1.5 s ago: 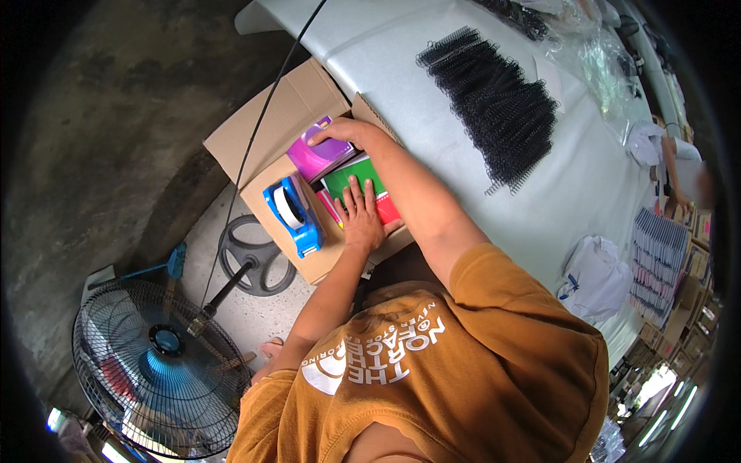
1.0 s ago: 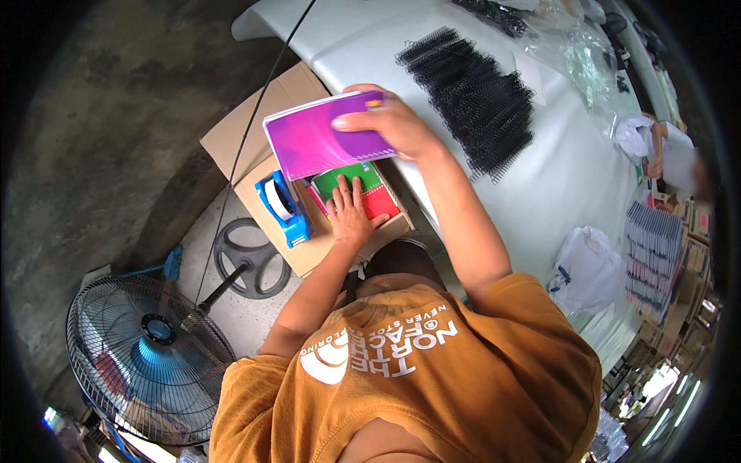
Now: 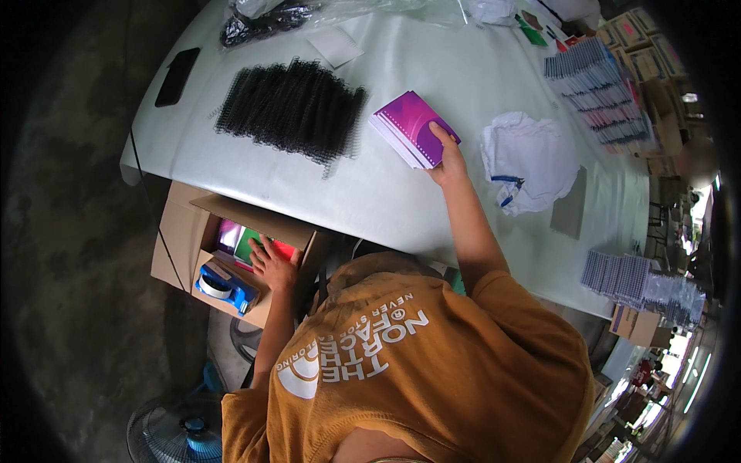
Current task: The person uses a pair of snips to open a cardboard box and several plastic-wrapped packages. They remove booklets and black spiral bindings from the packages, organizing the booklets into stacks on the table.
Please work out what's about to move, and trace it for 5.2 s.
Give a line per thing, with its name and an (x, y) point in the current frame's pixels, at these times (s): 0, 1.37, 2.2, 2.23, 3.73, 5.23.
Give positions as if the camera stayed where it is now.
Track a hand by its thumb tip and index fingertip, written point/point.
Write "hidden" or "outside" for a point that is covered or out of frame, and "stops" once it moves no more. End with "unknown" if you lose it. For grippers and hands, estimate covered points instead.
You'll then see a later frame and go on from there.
stack of purple booklets: (415, 130) (421, 133) (411, 126) (413, 127) (392, 124) (392, 124)
stack of purple booklets: (230, 235) (230, 235) (261, 251) (260, 251) (238, 250) (244, 232)
left hand: (297, 248)/(260, 235) (286, 253)/(260, 236) (255, 227)/(248, 216) (255, 227)/(248, 216) (252, 228)/(250, 214) (253, 230)/(233, 216)
right hand: (432, 123)/(429, 122) (449, 137)/(451, 139) (443, 132)/(447, 133) (445, 135)/(450, 137) (381, 63)/(388, 49) (405, 90)/(408, 75)

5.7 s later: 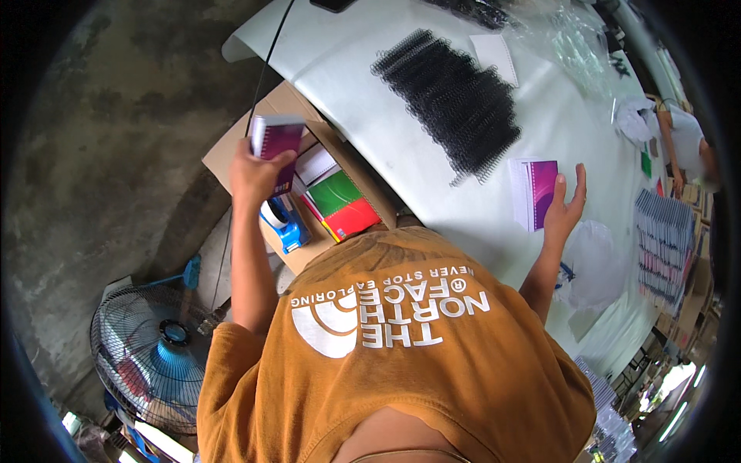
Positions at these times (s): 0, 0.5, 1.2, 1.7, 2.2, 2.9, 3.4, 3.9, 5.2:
stack of purple booklets: (277, 150) (413, 201) (557, 176) (555, 179) (556, 182) (555, 186) (555, 185) (564, 185) (553, 173)
left hand: (294, 152)/(269, 140) (424, 194)/(418, 180) (320, 150)/(317, 141) (340, 131)/(339, 122) (346, 133)/(341, 122) (332, 146)/(328, 135) (330, 167)/(324, 157) (337, 176)/(331, 170) (318, 173)/(317, 156)
right hand: (559, 175)/(577, 164) (430, 217)/(426, 175) (570, 193)/(561, 176) (562, 191)/(553, 165) (561, 193)/(553, 166) (560, 197)/(551, 174) (566, 204)/(558, 188) (577, 204)/(568, 182) (570, 194)/(562, 174)

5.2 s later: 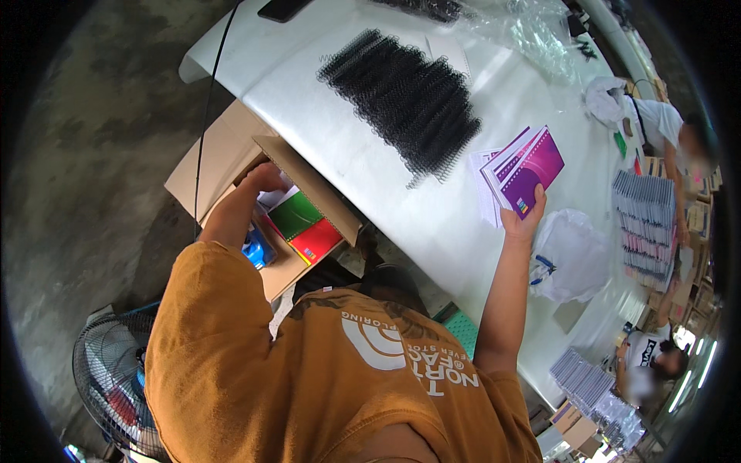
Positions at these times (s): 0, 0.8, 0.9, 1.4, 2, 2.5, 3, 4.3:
stack of purple booklets: (524, 171) (528, 174) (537, 173) (540, 185) (587, 232) (582, 187) (566, 179) (572, 178)
thick stack of white and purple booklets: (278, 192) (223, 175) (220, 170) (505, 127) (551, 151) (544, 189) (545, 197) (552, 179)
left hand: (290, 188)/(289, 171) (209, 188)/(220, 175) (189, 194)/(210, 168) (460, 101)/(491, 109) (552, 146)/(548, 149) (568, 177)/(547, 184) (585, 149)/(563, 154) (326, 220)/(305, 179)
right hand: (543, 192)/(534, 171) (541, 190)/(531, 173) (552, 192)/(543, 176) (546, 201)/(537, 176) (590, 256)/(591, 229) (592, 191)/(583, 182) (578, 179)/(565, 172) (378, 187)/(375, 163)

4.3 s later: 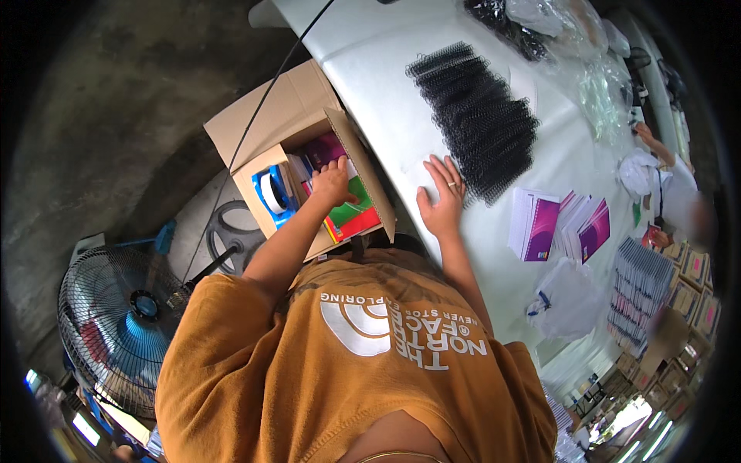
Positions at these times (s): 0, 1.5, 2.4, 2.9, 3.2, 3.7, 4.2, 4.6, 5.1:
stack of purple booklets: (321, 153) (344, 170) (338, 178) (333, 180) (332, 177) (324, 155) (264, 128) (350, 181) (351, 188)
left hand: (355, 204)/(341, 157) (341, 163)/(335, 158) (338, 158)/(333, 154) (338, 163)/(334, 159) (339, 166)/(335, 162) (331, 167)/(318, 140) (275, 136)/(270, 119) (337, 179)/(347, 173) (349, 187)/(355, 183)
right hand: (423, 188)/(427, 165) (434, 203)/(432, 188) (428, 204)/(431, 191) (427, 201)/(430, 188) (426, 203)/(430, 188) (423, 193)/(422, 179) (400, 199)/(395, 186) (352, 252)/(339, 228) (388, 213)/(383, 204)

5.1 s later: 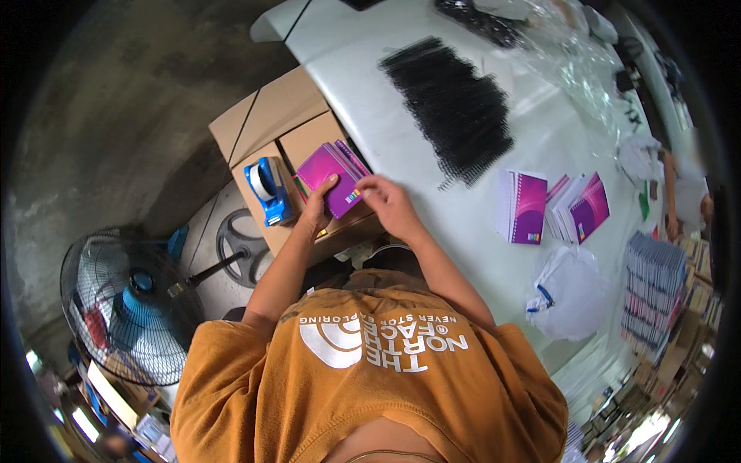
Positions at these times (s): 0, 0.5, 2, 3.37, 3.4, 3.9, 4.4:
stack of purple booklets: (336, 178) (259, 253) (301, 261) (548, 219) stops
brown cardboard box: (299, 168) (300, 174) (316, 193) stops
teal plastic stool: hidden hidden (447, 358) (416, 361) (411, 361) (410, 372) hidden
left hand: (333, 177)/(342, 176) (243, 275)/(255, 252) (275, 267)/(297, 249) (539, 195)/(490, 151) (537, 194)/(488, 150) (475, 179)/(457, 151) (442, 206)/(438, 180)
right hand: (366, 197)/(361, 189) (292, 223)/(312, 183) (410, 318)/(434, 310) (382, 364)/(377, 360) (377, 365)/(372, 360) (398, 334)/(408, 329) (436, 332)/(438, 329)

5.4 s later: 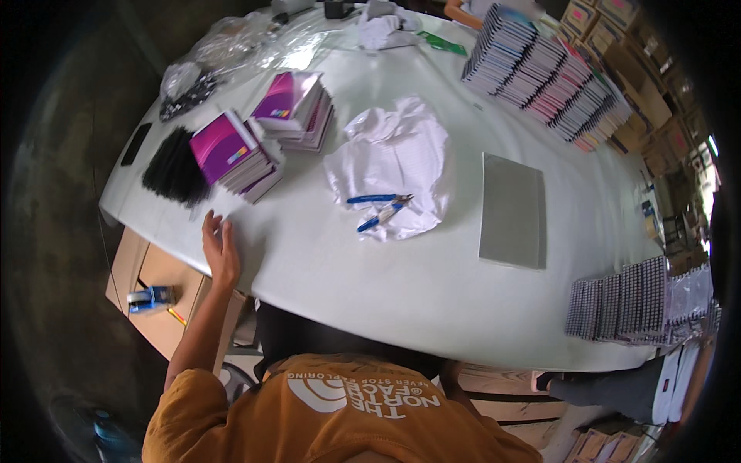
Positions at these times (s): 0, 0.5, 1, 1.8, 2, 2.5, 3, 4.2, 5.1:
stack of purple booklets: (258, 177) (258, 177) (258, 177) (270, 170) (270, 168) (282, 179) (319, 200) (339, 203) (341, 197)
stack of purple booklets: (286, 98) (286, 98) (286, 98) (316, 95) (315, 93) (334, 102) (385, 123) (402, 122) (402, 122)
thick stack of white and purple booklets: (308, 127) (308, 127) (308, 127) (317, 135) (316, 135) (328, 146) (374, 170) (389, 170) (389, 170)
stack of purple booklets: (228, 150) (228, 150) (228, 150) (253, 125) (253, 124) (268, 131) (315, 151) (334, 152) (341, 145)
blue-handled snips: (381, 208) (381, 208) (381, 208) (381, 208) (381, 208) (381, 208) (381, 208) (463, 194) (410, 110)
white plastic bag: (391, 168) (391, 168) (391, 168) (391, 168) (391, 168) (391, 168) (391, 168) (453, 219) (469, 217)
left hand: (226, 223)/(211, 212) (199, 185)/(215, 171) (208, 167)/(230, 150) (247, 133)/(267, 130) (248, 133)/(268, 130) (263, 136)/(284, 135) (298, 149)/(322, 149) (311, 150)/(331, 145) (332, 136)/(342, 138)
right hand: (440, 355)/(442, 351) outside (307, 175)/(329, 135) (323, 153)/(325, 128) (320, 154)/(321, 130) (332, 167)/(332, 143) (371, 190)/(373, 161) (467, 196)/(470, 179) (348, 243)/(380, 210)

